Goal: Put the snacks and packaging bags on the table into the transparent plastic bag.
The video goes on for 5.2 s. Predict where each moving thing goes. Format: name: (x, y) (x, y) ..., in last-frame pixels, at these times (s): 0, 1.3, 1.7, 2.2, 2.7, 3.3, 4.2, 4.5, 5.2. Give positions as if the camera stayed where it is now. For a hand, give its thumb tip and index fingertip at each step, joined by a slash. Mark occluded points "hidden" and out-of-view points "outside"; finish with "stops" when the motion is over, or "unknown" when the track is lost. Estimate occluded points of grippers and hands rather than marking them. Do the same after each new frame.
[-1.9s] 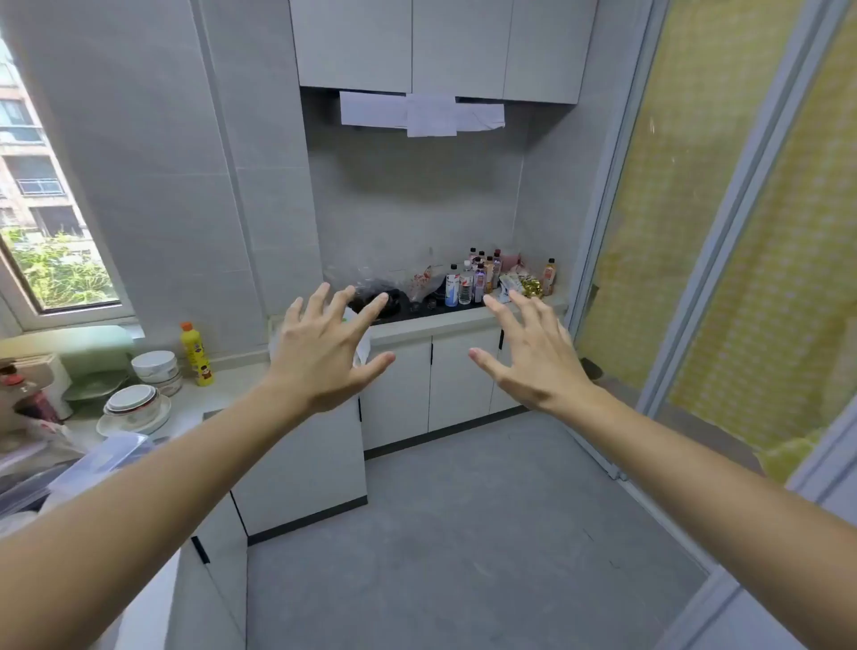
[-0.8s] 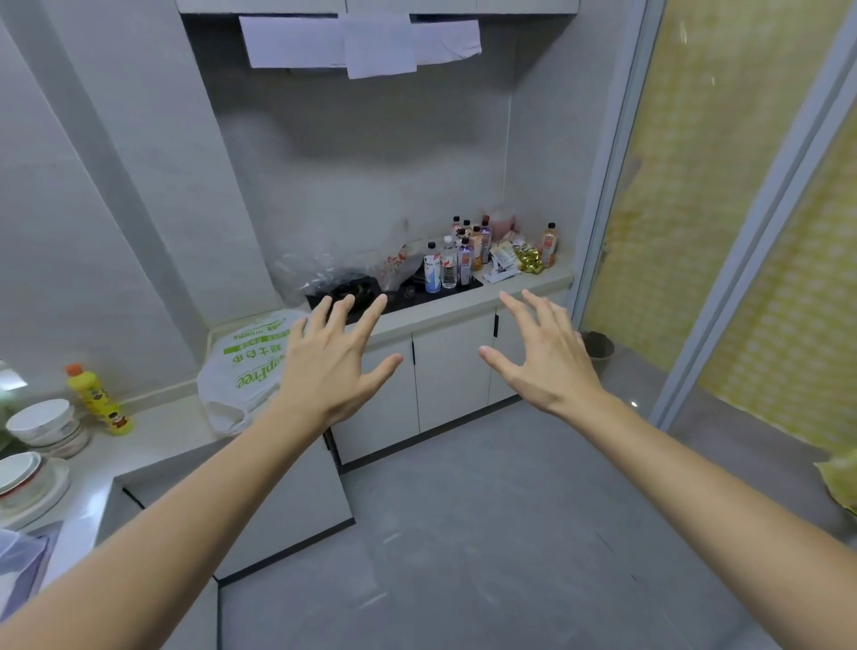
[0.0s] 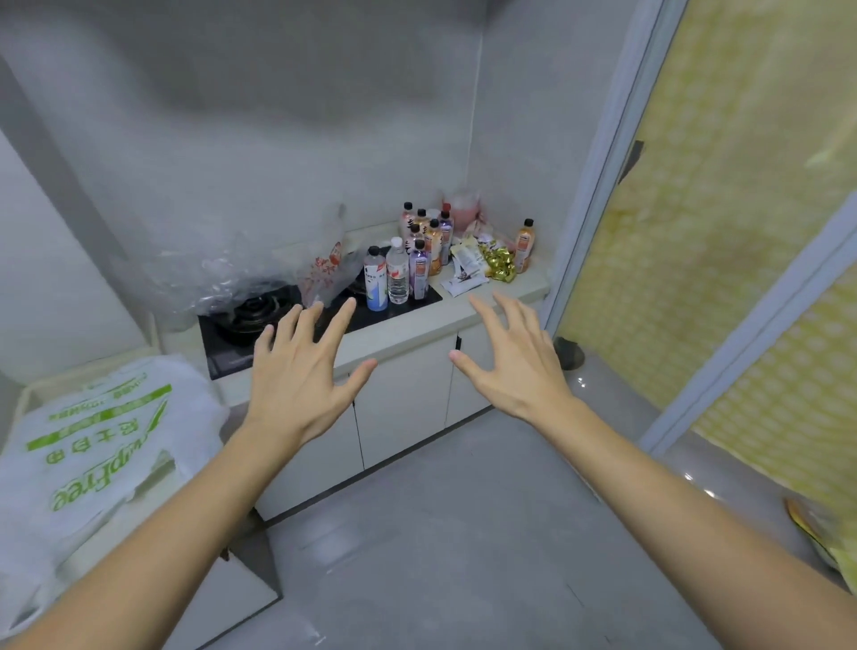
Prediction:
translucent plastic bag with red print: (325, 272) (325, 272) (325, 272) (325, 272) (332, 271) (324, 260) (357, 197) (365, 200) (422, 122)
left hand: (368, 357)/(346, 301) (340, 230)/(319, 215) (334, 221)/(316, 211) (337, 222)/(326, 208) (338, 231)/(331, 217) (320, 218)/(316, 221) (321, 165)/(322, 159) (332, 170)/(336, 161) (379, 77)/(382, 74)
right hand: (452, 348)/(475, 292) (370, 221)/(373, 203) (352, 224)/(356, 209) (352, 225)/(356, 217) (357, 232)/(360, 231) (355, 226)/(348, 219) (378, 174)/(367, 162) (388, 179)/(377, 163) (434, 89)/(429, 82)

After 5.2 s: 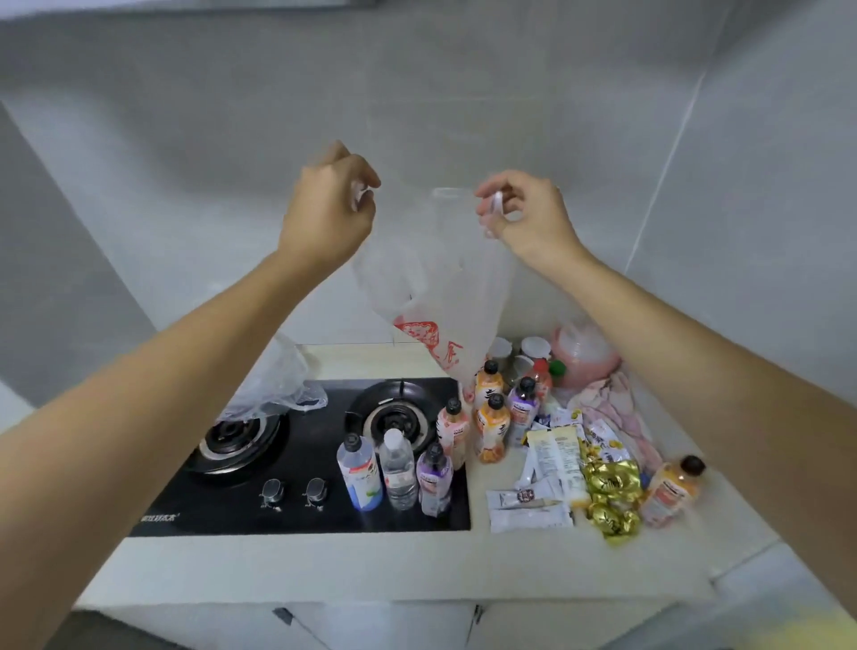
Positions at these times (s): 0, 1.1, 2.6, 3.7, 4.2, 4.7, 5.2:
translucent plastic bag with red print: (435, 288) (635, 604) (571, 546) (557, 567) (549, 575) (544, 590) (536, 550)
left hand: (357, 196)/(373, 187) (499, 416)/(492, 410) (530, 534)/(519, 504) (537, 536)/(524, 539) (521, 540)/(495, 564) (506, 584)/(490, 559) (506, 588)/(483, 508)
right hand: (496, 216)/(482, 202) (665, 413)/(664, 405) (607, 520)/(610, 510) (587, 523)/(590, 521) (588, 547)/(586, 514) (593, 567)/(579, 564) (600, 570)/(563, 485)

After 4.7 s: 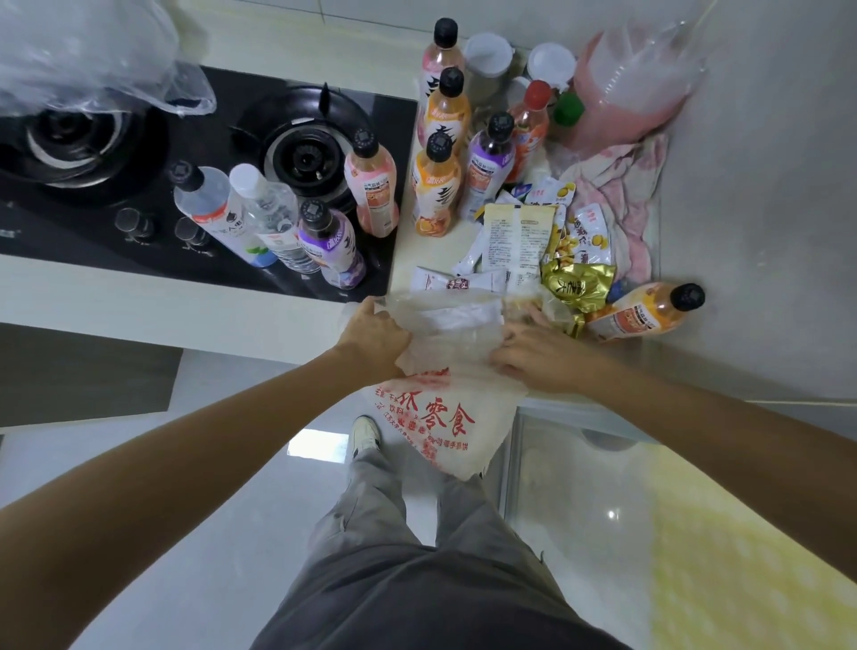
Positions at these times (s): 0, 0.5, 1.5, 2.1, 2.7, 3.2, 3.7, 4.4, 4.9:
translucent plastic bag with red print: (449, 378) (445, 343) (440, 359) (438, 356) (424, 336) (429, 345) (434, 322) stops
left hand: (402, 372)/(394, 344) (392, 381)/(390, 294) (348, 375)/(338, 371) (375, 392)/(347, 369) (379, 383)/(347, 301) (381, 389)/(383, 307) (389, 374)/(389, 315) (393, 375)/(396, 312) (388, 366)/(385, 311)
right hand: (505, 371)/(493, 364) (506, 383)/(505, 282) (496, 359)/(546, 365) (500, 378)/(516, 335) (513, 366)/(465, 321) (502, 392)/(458, 329) (507, 341)/(475, 287) (475, 381)/(478, 300) (481, 364)/(481, 300)

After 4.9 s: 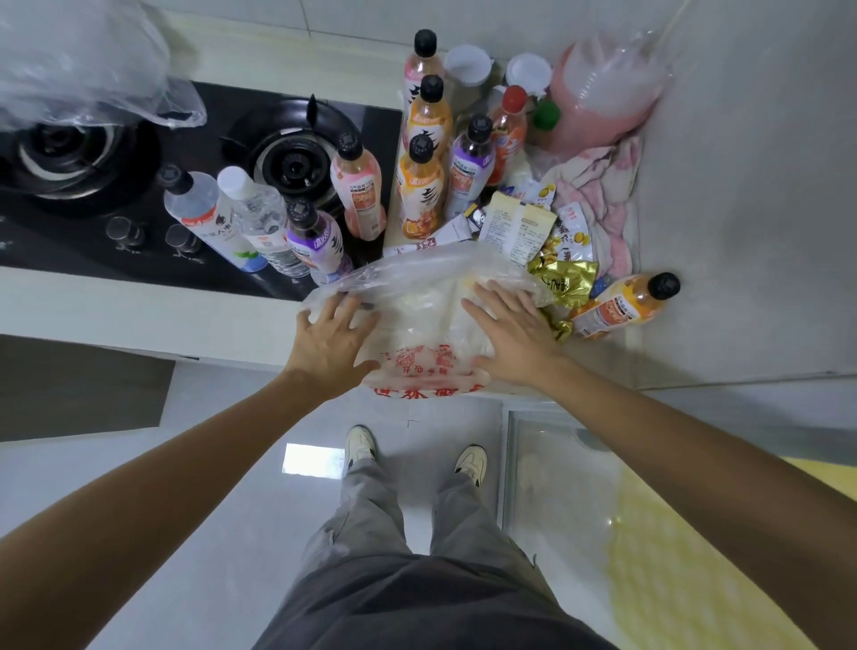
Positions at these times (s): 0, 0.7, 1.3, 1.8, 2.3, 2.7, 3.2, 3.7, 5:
pale yellow snack pouch: (516, 229) (516, 229) (514, 224) (517, 229) (538, 188) (523, 177) (456, 318) (440, 325) (420, 343)
long white sachet: hidden hidden hidden hidden hidden (436, 252) (376, 356) (383, 357) hidden
left hand: (378, 365)/(373, 311) (430, 274)/(423, 244) (452, 232)/(462, 215) (455, 228)/(478, 198) (475, 203)/(493, 178) (450, 187)/(448, 167) (400, 290)/(388, 281) (413, 304)/(404, 290) (430, 324)/(423, 299)
right hand: (469, 361)/(468, 298) (488, 273)/(490, 249) (537, 238)/(536, 212) (543, 230)/(541, 218) (576, 182)/(572, 175) (579, 156)/(578, 148) (494, 287)/(488, 295) (482, 306)/(477, 294) (491, 285)/(491, 268)

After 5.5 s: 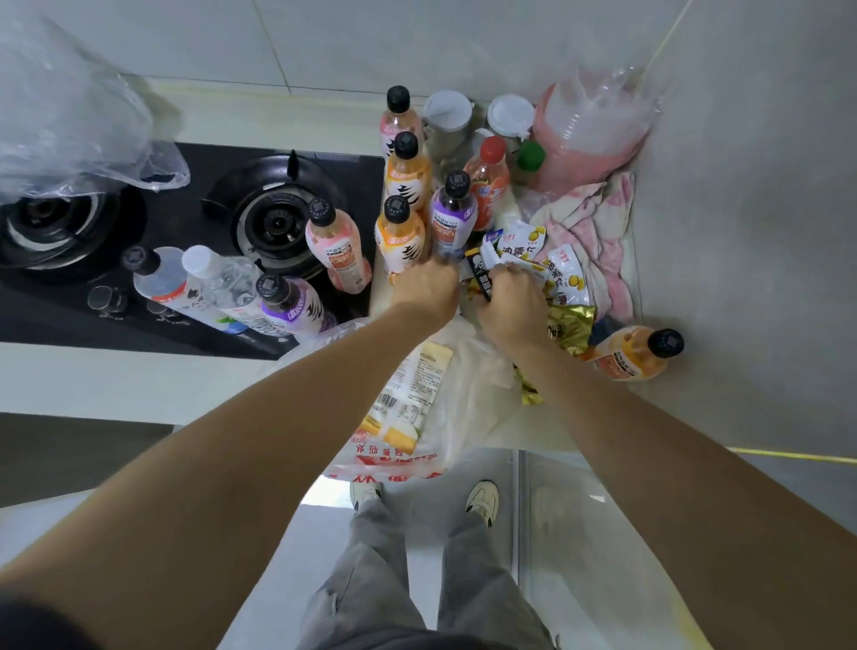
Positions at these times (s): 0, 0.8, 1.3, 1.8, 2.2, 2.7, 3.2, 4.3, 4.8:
white sachet with brown logo: (458, 271) (484, 245) (383, 377) (390, 410) stops
black and gold stick packet: (479, 273) (512, 280) (418, 375) (429, 404) stops
small gold and white snack packets: (512, 303) (512, 303) (512, 303) (512, 303) (512, 303) (507, 289) (511, 279) (428, 403) (436, 380)
small clear wrapper: hidden hidden hidden hidden hidden (454, 313) (458, 293) (382, 415) (374, 374)
left hand: (451, 283)/(446, 270) (454, 280)/(450, 256) (371, 416)/(362, 408) (397, 365)/(388, 358) (434, 293)/(435, 293) (433, 318)/(436, 302) (451, 300)/(445, 289) (391, 384)/(378, 382) (384, 367)/(370, 349)
right hand: (476, 290)/(494, 290) (496, 294)/(517, 315) (403, 402)/(423, 408) (452, 336)/(457, 334) (503, 304)/(524, 275) (495, 311)/(525, 266) (514, 302)/(524, 263) (438, 391)/(445, 383) (444, 369)/(451, 343)

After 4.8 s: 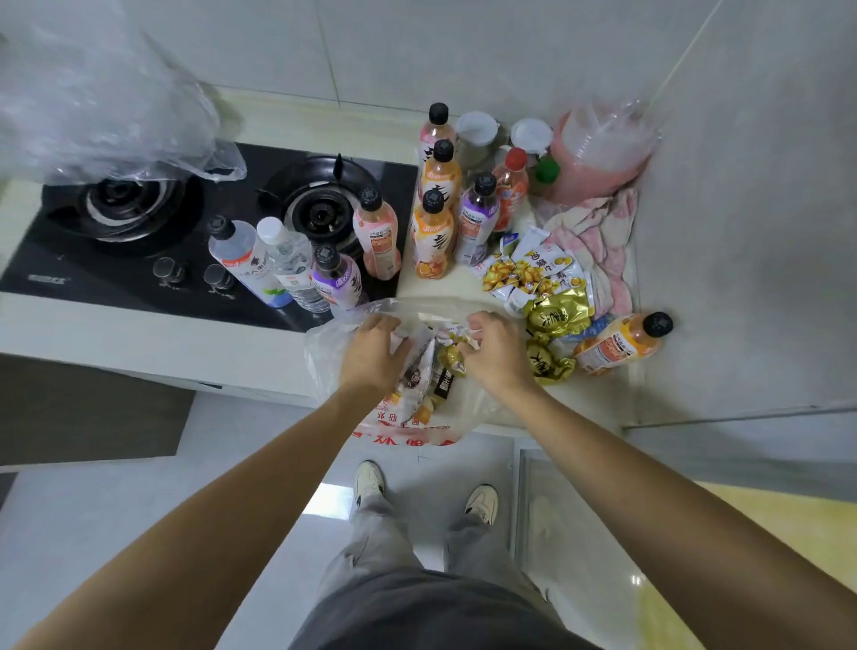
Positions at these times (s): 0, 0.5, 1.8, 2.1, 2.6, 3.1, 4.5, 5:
shiny gold foil packet: (557, 315) (581, 306) (538, 308) (530, 292) (433, 367) (434, 341) (453, 353) (453, 353)
white and yellow nut packet: (501, 273) (501, 273) (501, 279) (474, 287) (393, 381) (392, 357) hidden hidden
white snack packet with yellow print: (573, 281) (573, 281) (573, 281) (573, 281) (573, 281) (573, 281) hidden (546, 279)
left hand: (410, 339)/(398, 324) (488, 302)/(482, 283) (495, 297)/(505, 271) (466, 312)/(482, 281) (393, 396)/(390, 359) (395, 387)/(397, 344) (490, 291)/(498, 269) (500, 285)/(502, 262)
right hand: (462, 344)/(470, 323) (523, 321)/(540, 298) (532, 329)/(549, 306) (519, 304)/(544, 290) (434, 382)/(442, 357) (421, 353)/(427, 326) (552, 307)/(544, 285) (563, 291)/(554, 273)

